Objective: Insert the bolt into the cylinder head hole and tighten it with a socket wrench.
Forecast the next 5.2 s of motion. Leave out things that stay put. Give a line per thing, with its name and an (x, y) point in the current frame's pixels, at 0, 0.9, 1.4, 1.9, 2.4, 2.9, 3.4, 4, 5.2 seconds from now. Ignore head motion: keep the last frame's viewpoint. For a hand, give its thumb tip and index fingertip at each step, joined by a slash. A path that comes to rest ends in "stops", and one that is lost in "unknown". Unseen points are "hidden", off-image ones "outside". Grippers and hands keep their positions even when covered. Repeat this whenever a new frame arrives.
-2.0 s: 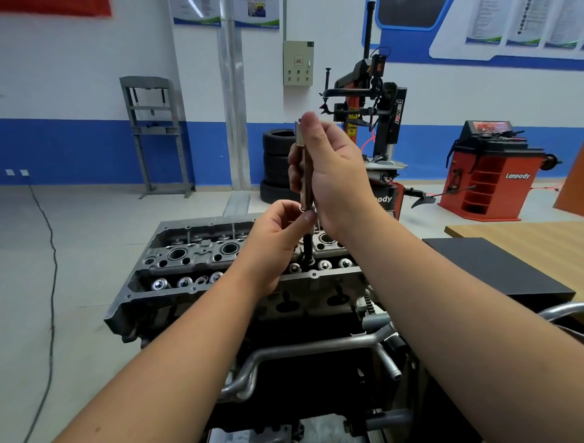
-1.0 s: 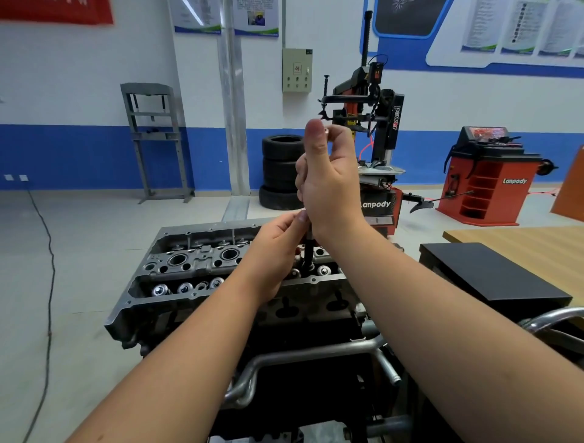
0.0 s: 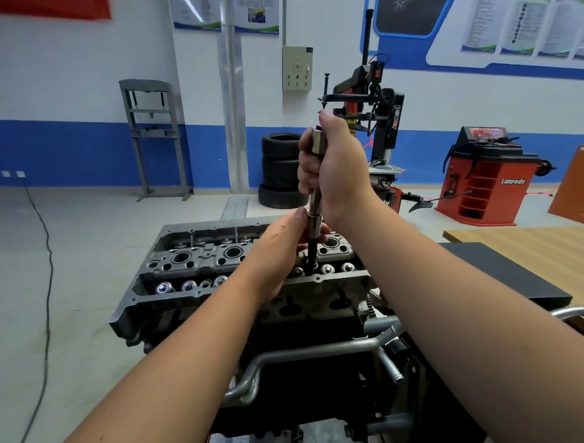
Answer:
steel socket wrench extension with black bit: (315, 199) (313, 200) (313, 245) (314, 248) (315, 199) (314, 200) (317, 197) (313, 198) (312, 247)
left hand: (302, 205)/(326, 222) (324, 210)/(319, 222) (316, 213)/(320, 217) (314, 208)/(327, 216) (311, 209)/(326, 214) (306, 204)/(325, 214) (324, 208)/(322, 217) (322, 207)/(323, 217) (317, 210)/(322, 220)
right hand: (319, 115)/(304, 149) (309, 134)/(307, 149) (314, 126)/(307, 150) (315, 124)/(303, 151) (303, 125)/(315, 151) (293, 123)/(309, 150) (308, 115)/(312, 147) (314, 117)/(304, 144) (309, 121)/(302, 142)

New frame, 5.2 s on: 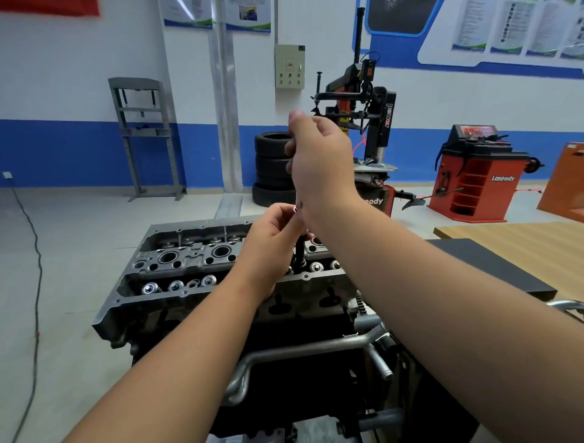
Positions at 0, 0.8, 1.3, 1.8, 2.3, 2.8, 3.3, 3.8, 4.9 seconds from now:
steel socket wrench extension with black bit: (299, 245) (294, 195) (299, 192) stops
right hand: (293, 118)/(287, 139) (292, 114)/(275, 135) (303, 109)/(284, 141) (310, 106)/(289, 140) (292, 112)/(287, 136) (312, 111)/(289, 144) (298, 121)/(291, 138) (295, 115)/(295, 132) (293, 119)/(290, 136)

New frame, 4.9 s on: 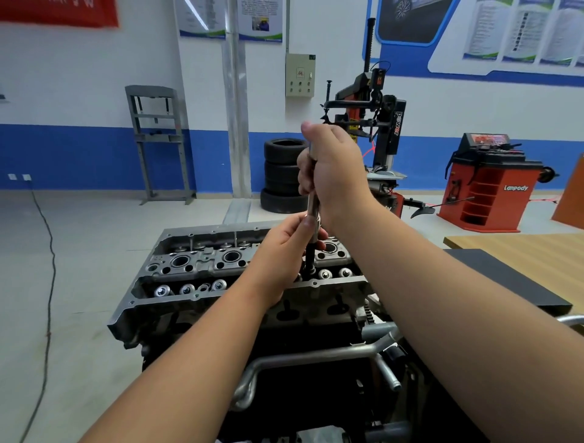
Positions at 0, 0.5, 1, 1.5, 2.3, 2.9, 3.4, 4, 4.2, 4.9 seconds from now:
steel socket wrench extension with black bit: (313, 203) (315, 204) (312, 205) (314, 205) (313, 204) (308, 253) (310, 252) (310, 255) (313, 203) (310, 203)
right hand: (306, 129)/(302, 146) (301, 127)/(309, 153) (301, 129)/(301, 157) (304, 130)/(312, 156) (306, 128)/(307, 153) (309, 129)/(296, 158) (310, 126)/(303, 150) (316, 123)/(303, 150) (315, 122)/(304, 152) (305, 133)/(297, 158)

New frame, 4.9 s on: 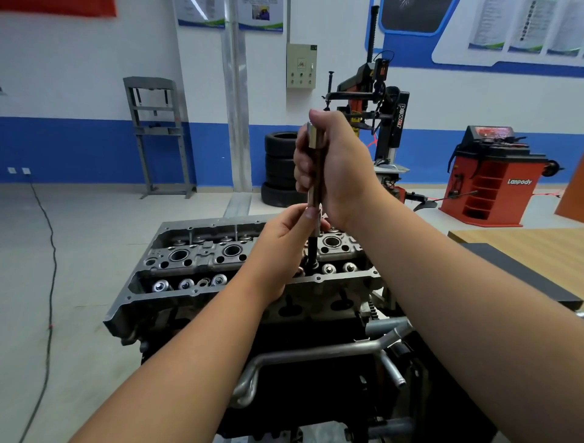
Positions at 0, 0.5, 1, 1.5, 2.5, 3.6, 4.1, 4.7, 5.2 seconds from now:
steel socket wrench extension with black bit: (314, 195) (319, 193) (320, 194) (315, 194) (313, 196) (305, 179) (312, 152) (222, 207) hidden
long dark cylinder head bolt: hidden hidden hidden hidden hidden hidden hidden (324, 236) outside
left hand: (315, 203)/(330, 218) (310, 205)/(331, 220) (319, 207)/(325, 217) (314, 203)/(326, 217) (321, 207)/(320, 214) (323, 198)/(311, 203) (332, 168)/(320, 173) (245, 200)/(250, 215) (282, 216)/(289, 229)
right hand: (309, 119)/(300, 146) (304, 115)/(312, 136) (311, 108)/(318, 140) (304, 111)/(306, 143) (318, 112)/(299, 141) (329, 223)/(327, 230) (308, 243)/(312, 245) (327, 200)/(326, 200) outside

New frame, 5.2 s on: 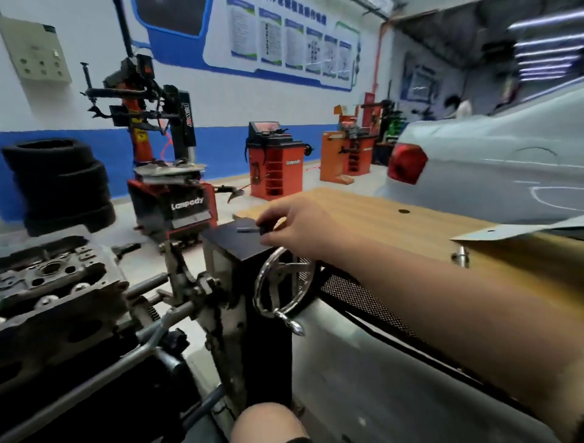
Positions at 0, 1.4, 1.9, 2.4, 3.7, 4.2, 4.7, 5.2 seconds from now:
long dark cylinder head bolt: (253, 229) hidden (440, 287) hidden hidden hidden hidden hidden

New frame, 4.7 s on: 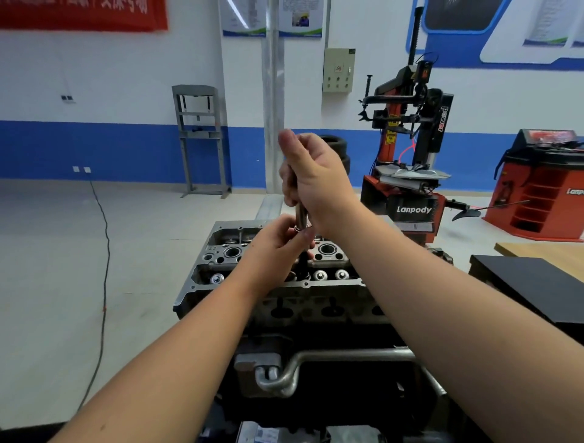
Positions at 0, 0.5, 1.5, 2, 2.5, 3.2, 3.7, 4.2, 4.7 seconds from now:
left hand: (311, 225)/(312, 230) (309, 222)/(312, 224) (297, 224)/(313, 223) (302, 220)/(317, 222) (309, 218)/(310, 231) (301, 220)/(317, 229) stops
right hand: (282, 134)/(286, 155) (292, 149)/(277, 159) (284, 150)/(301, 170) (288, 148)/(301, 170) (288, 150)/(293, 169) (291, 149)/(297, 172) (288, 150)/(297, 171) (294, 148)/(303, 170) (289, 146)/(299, 171)

